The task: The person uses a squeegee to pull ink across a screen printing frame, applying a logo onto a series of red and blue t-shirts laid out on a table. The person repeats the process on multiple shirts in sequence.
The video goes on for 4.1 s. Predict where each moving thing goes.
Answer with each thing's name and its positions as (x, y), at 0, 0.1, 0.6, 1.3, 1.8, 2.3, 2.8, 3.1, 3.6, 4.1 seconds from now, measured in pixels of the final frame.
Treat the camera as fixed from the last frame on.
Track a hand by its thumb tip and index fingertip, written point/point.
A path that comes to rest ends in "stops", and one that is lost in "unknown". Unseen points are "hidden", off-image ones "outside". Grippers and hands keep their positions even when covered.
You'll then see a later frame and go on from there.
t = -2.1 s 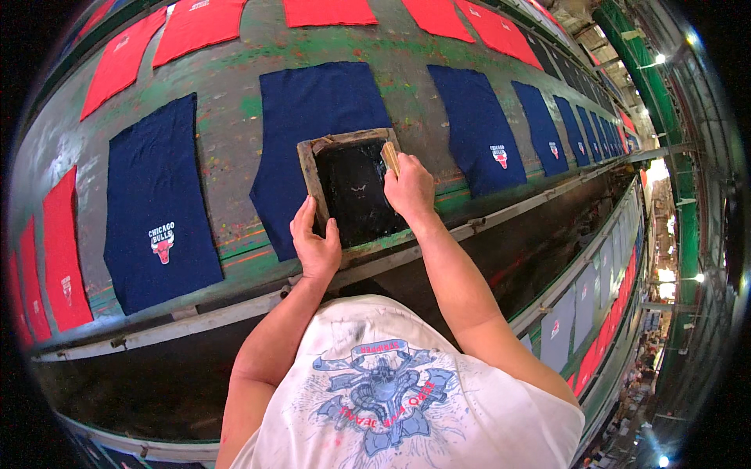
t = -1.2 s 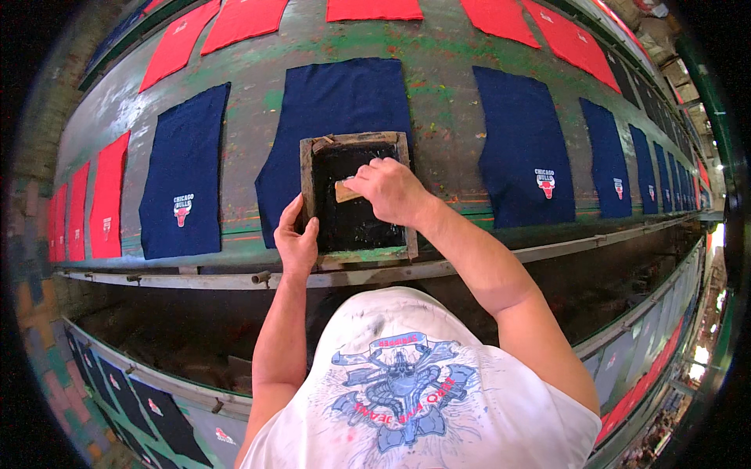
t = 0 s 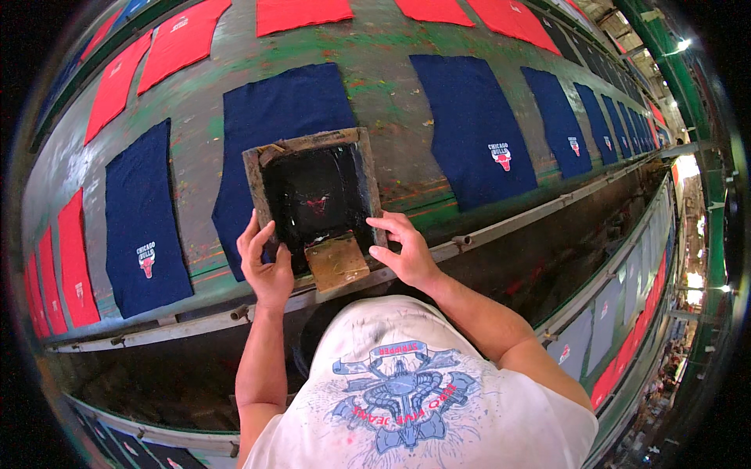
wooden screen printing frame: (316, 209) (317, 202) (452, 155) (502, 162) (498, 163) (496, 163) (490, 166) (490, 165) (493, 163) (486, 168)
wooden squeegee: (337, 263) (341, 262) (482, 211) (525, 201) (522, 200) (521, 199) (521, 199) (520, 199) (510, 192) (489, 139)
left hand: (279, 248)/(272, 223) (278, 247)/(273, 224) (413, 201)/(416, 179) (482, 194)/(489, 183) (475, 192)/(479, 187) (471, 192)/(473, 186) (472, 191)/(474, 184) (470, 189)/(472, 183) (467, 178)/(460, 163) (460, 181)/(448, 164)
right hand: (372, 251)/(370, 222) (378, 253)/(374, 223) (498, 209)/(497, 184) (538, 199)/(533, 184) (537, 198)/(531, 182) (536, 199)/(529, 181) (537, 196)/(537, 178) (533, 212)/(536, 195) (526, 194)/(518, 187) (505, 140)/(495, 133)

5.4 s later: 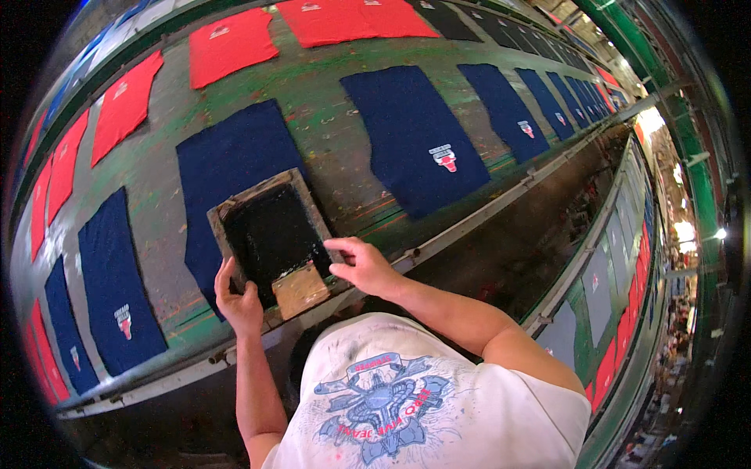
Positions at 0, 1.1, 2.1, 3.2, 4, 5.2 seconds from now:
wooden screen printing frame: (272, 243) (438, 163) (442, 166) (440, 169) stops
wooden squeegee: (299, 288) (468, 203) (473, 198) stops
left hand: (247, 285)/(233, 260) (417, 201)/(419, 185) (423, 200)/(422, 191) stops
right hand: (330, 270)/(325, 247) (486, 197)/(481, 181) (494, 193)/(483, 179) (502, 198)/(499, 181) (509, 192)/(506, 179) (501, 209)/(498, 196)

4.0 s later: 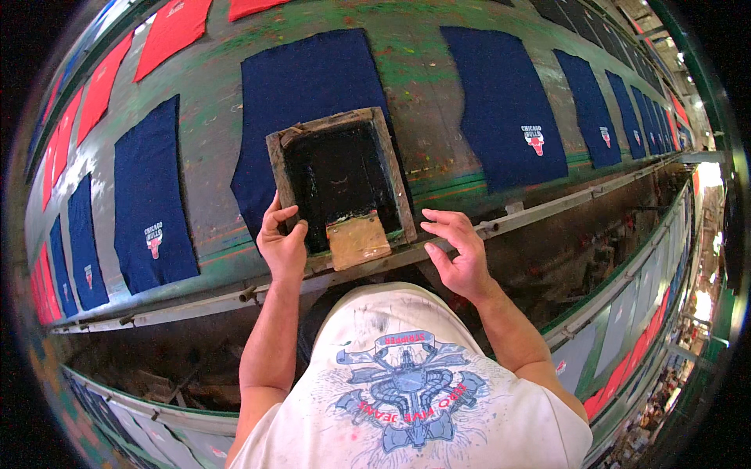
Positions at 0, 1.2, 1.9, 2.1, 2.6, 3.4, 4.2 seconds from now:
wooden screen printing frame: (339, 186) (340, 190) (337, 184) (337, 188) (339, 188) (337, 186) (413, 141)
wooden squeegee: (358, 240) (358, 240) (347, 237) (344, 207) (325, 177) (357, 240) (450, 210)
left hand: (301, 222)/(296, 210) (304, 223)/(299, 211) (297, 218)/(285, 194) (289, 215)/(286, 195) (288, 222)/(288, 195) (299, 223)/(292, 195) (356, 196)/(361, 177)
right hand: (429, 245)/(425, 226) (399, 269)/(390, 255) (371, 240)/(352, 232) (369, 200)/(349, 200) (350, 179)/(328, 171) (390, 231)/(390, 193) (477, 198)/(477, 152)

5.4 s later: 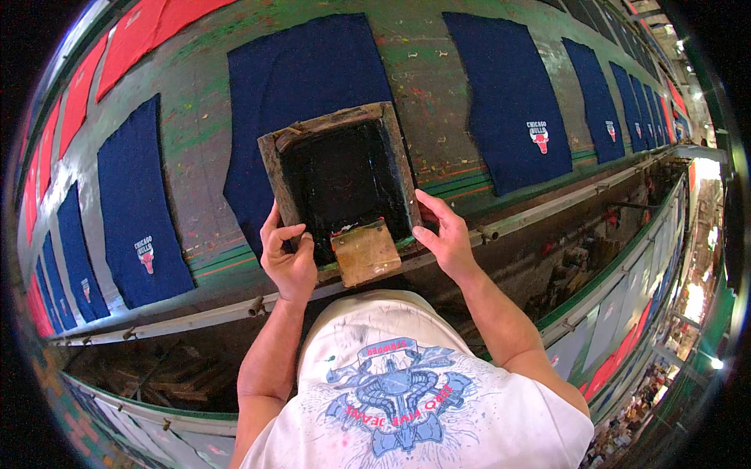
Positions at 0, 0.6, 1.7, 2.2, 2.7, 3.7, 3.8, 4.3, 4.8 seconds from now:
wooden screen printing frame: (340, 185) (340, 187) (346, 186) (348, 187) (339, 185) (344, 187) (344, 187) (342, 186) (356, 167)
wooden squeegee: (366, 252) (366, 250) (366, 250) (366, 250) (351, 245) (350, 237) (351, 243) (362, 246) (379, 240)
left hand: (303, 234)/(302, 231) (304, 232)/(299, 226) (308, 223)/(306, 222) (308, 220)/(306, 218) (298, 222)/(282, 195) (295, 214)/(286, 192) (295, 210)/(284, 188) (297, 219)/(290, 191) (299, 213)/(283, 177)
right hand: (413, 229)/(417, 192) (411, 231)/(414, 193) (427, 231)/(432, 204) (400, 288)/(393, 269) (375, 245)/(355, 238) (367, 250)/(349, 240) (369, 257)/(351, 246) (412, 213)/(418, 183) (432, 208)/(430, 163)

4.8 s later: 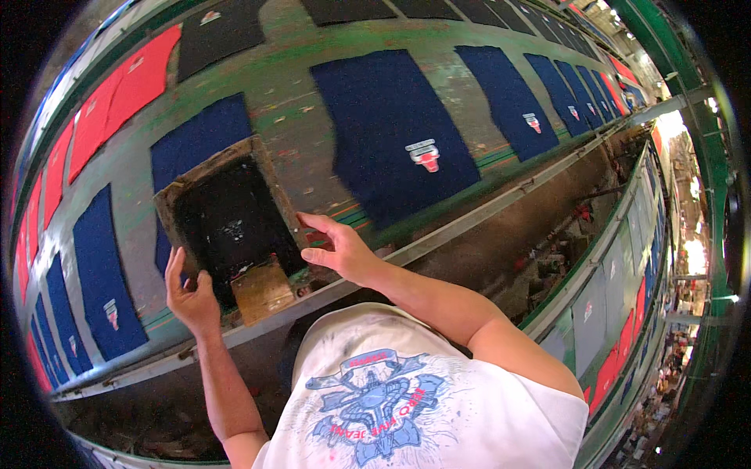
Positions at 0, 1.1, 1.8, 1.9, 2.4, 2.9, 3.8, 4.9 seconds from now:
wooden screen printing frame: (232, 231) (423, 166) (417, 168) (417, 168) (418, 168) (417, 169) (428, 166) (424, 168)
wooden squeegee: (262, 291) (456, 207) (459, 199) (459, 199) (459, 199) (459, 199) (449, 168) (419, 145)
left hand: (202, 274)/(183, 247) (404, 204)/(404, 186) (397, 205)/(399, 194) (396, 205)/(397, 194) (394, 203)/(395, 193) (393, 201)/(393, 192) (401, 206)/(391, 173) (394, 209)/(384, 176)
right hand: (303, 255)/(301, 214) (476, 184)/(469, 167) (472, 192)/(465, 173) (472, 192)/(465, 173) (471, 190)/(463, 173) (475, 211)/(470, 192) (464, 170)/(452, 159) (427, 142)/(409, 137)

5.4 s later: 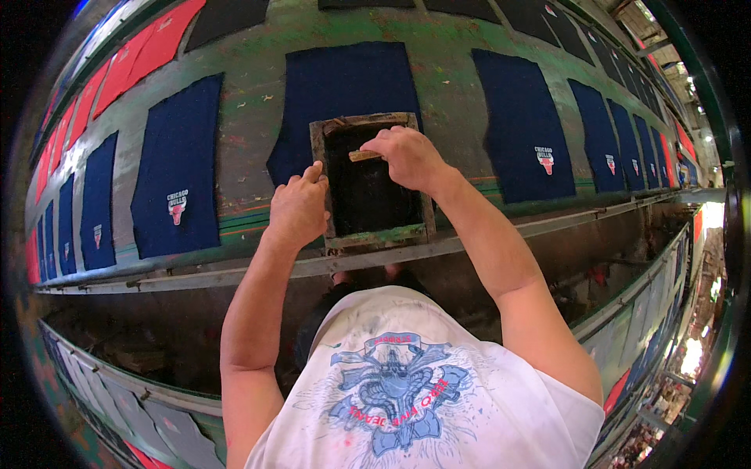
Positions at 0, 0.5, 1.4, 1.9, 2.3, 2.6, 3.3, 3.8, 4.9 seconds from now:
wooden screen printing frame: (372, 182) (371, 179) (368, 175) (286, 260) (281, 260) (287, 245) (360, 218) (512, 165) (513, 157)
wooden squeegee: (365, 154) (366, 227) (380, 238) (319, 326) (317, 326) (316, 314) (380, 292) (529, 223) (531, 210)
left hand: (321, 215)/(323, 182) (322, 202)/(323, 176) (325, 213)/(329, 195) (231, 315)/(232, 303) (239, 317)/(244, 314) (241, 298)/(248, 299) (284, 269)/(292, 268) (481, 207)/(486, 183) (487, 185)/(488, 174)
right hand: (387, 155)/(367, 149) (387, 232)/(371, 222) (417, 219)/(423, 180) (387, 295)/(347, 242) (378, 293)/(339, 243) (381, 289)/(348, 236) (452, 271)/(429, 217) (556, 214)/(546, 179) (561, 192)/(545, 166)

